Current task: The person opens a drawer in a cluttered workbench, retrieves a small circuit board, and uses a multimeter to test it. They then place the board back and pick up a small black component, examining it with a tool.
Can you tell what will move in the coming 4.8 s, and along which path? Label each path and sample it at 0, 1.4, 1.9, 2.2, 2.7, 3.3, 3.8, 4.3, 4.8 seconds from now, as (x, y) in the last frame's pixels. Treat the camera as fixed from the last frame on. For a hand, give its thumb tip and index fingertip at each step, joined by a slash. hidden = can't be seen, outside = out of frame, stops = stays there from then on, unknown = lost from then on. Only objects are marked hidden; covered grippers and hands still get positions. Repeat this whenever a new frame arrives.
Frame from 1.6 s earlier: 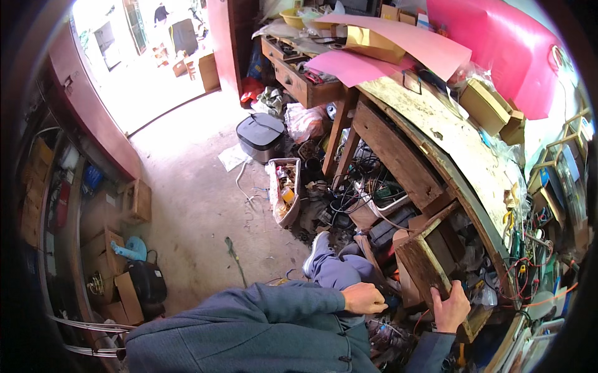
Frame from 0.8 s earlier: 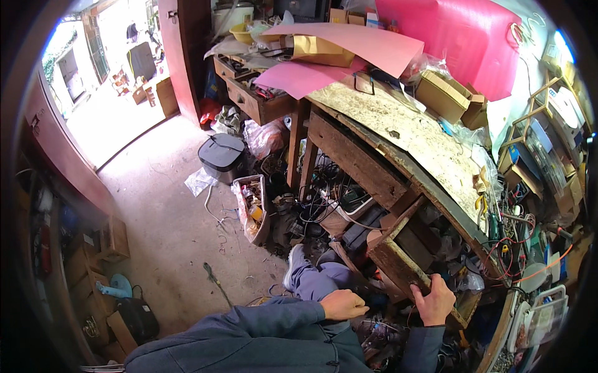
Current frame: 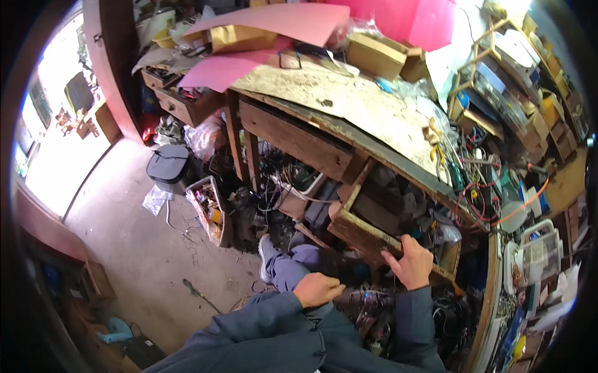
left hand: (344, 287)/(335, 289) (342, 289)/(328, 291) (340, 288)/(325, 291) (334, 281)/(333, 280) (338, 291)/(323, 292) (378, 219)/(365, 220) (378, 218)/(360, 218) (375, 223)/(353, 214) (370, 227)/(349, 210)
right hand: (387, 252)/(404, 243) (384, 254)/(401, 245) (383, 253)/(401, 247) (383, 254)/(400, 245) (383, 254)/(401, 247) (380, 256)/(398, 248) (375, 253)/(393, 246) (374, 249)/(390, 241) (374, 244)/(390, 238)

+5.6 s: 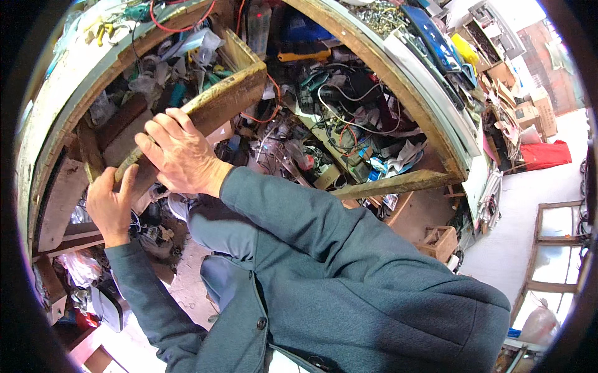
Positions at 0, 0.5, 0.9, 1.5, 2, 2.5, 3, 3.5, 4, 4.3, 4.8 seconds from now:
left hand: (132, 169)/(116, 179) (114, 163)/(115, 179) (112, 164)/(112, 168) (112, 164)/(110, 165) (112, 163)/(112, 169) (113, 163)/(115, 169) (114, 162)/(117, 171) (115, 162)/(118, 176) (117, 160)/(120, 182) stops

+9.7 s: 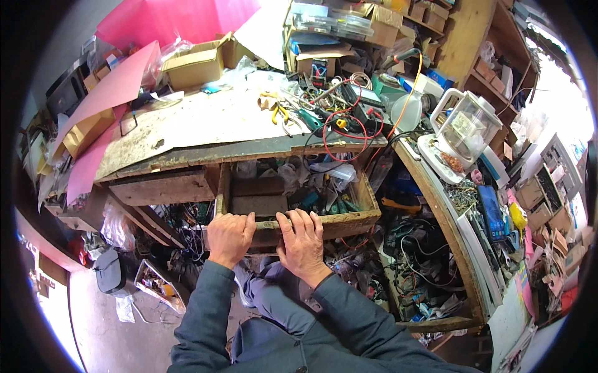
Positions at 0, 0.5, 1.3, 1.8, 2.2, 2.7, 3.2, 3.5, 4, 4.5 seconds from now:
left hand: (253, 216)/(244, 229) (252, 216)/(244, 230) (248, 214)/(239, 229) (247, 214)/(237, 228) (245, 212)/(236, 223) (242, 211)/(235, 220) stops

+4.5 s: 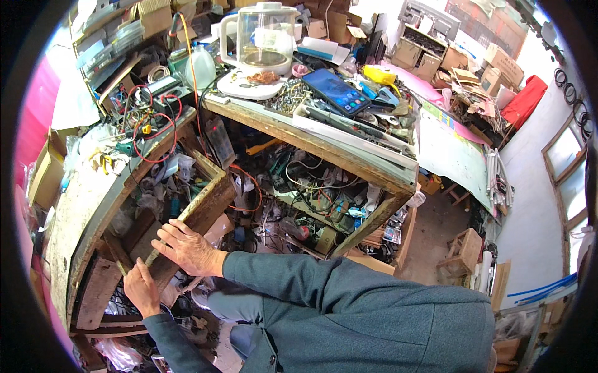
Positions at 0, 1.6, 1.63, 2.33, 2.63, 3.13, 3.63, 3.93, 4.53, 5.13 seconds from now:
left hand: (138, 261)/(143, 270) (148, 257)/(153, 272) (149, 256)/(153, 271) (211, 309)/(189, 301) (242, 342)/(246, 343) (247, 345)/(249, 345) (244, 347)/(248, 347) (246, 346)/(251, 346) (151, 277)/(141, 273) (150, 274)/(144, 274)
right hand: (172, 257)/(156, 241) (177, 252)/(171, 236) (177, 250)/(175, 234) (175, 246)/(174, 232) (176, 243)/(172, 229) (175, 249)/(172, 232) (137, 299)/(131, 292) (146, 307)/(140, 292) (142, 309)/(146, 301) (142, 309)/(143, 300)

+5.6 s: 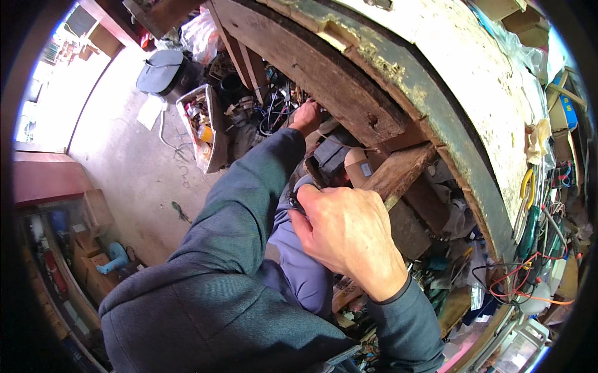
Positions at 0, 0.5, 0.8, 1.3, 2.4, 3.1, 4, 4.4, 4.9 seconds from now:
small yellow circuit board with wires: hidden hidden hidden (258, 155) (428, 224) (452, 238) (446, 238) stops
left hand: (322, 110)/(324, 104) (319, 80)/(319, 75) (317, 99)/(322, 94) (257, 146)/(272, 144) (429, 168)/(470, 200) (446, 242)/(458, 226) (442, 238)/(451, 227) (429, 235)/(454, 226) (433, 224)/(449, 226)
right hand: (303, 210)/(318, 211) (299, 212)/(320, 210) (299, 208)/(321, 207) (305, 199)/(322, 194) (418, 262)/(418, 255) (466, 265)/(460, 258) (458, 263)/(455, 254) stops

